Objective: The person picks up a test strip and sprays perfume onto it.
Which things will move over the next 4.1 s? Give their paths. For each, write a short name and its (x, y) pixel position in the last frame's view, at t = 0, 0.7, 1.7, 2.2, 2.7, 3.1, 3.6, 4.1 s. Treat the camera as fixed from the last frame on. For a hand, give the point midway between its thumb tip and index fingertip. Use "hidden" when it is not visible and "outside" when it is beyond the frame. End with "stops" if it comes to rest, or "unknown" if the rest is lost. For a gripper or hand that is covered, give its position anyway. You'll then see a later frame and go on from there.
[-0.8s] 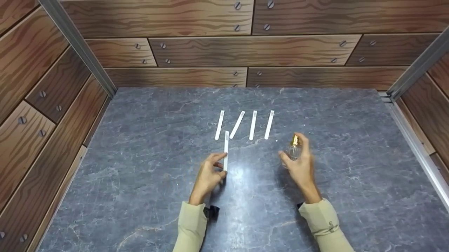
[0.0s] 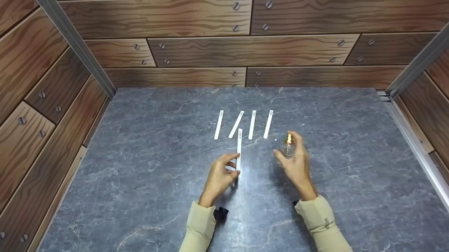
white paper test strip: (239, 149) (247, 150) (247, 150) (239, 149) (231, 146) (224, 143) (215, 137) (211, 132)
left hand: (245, 165) (253, 167) (253, 166) (245, 165) (239, 161) (233, 158) (224, 153) (218, 150)

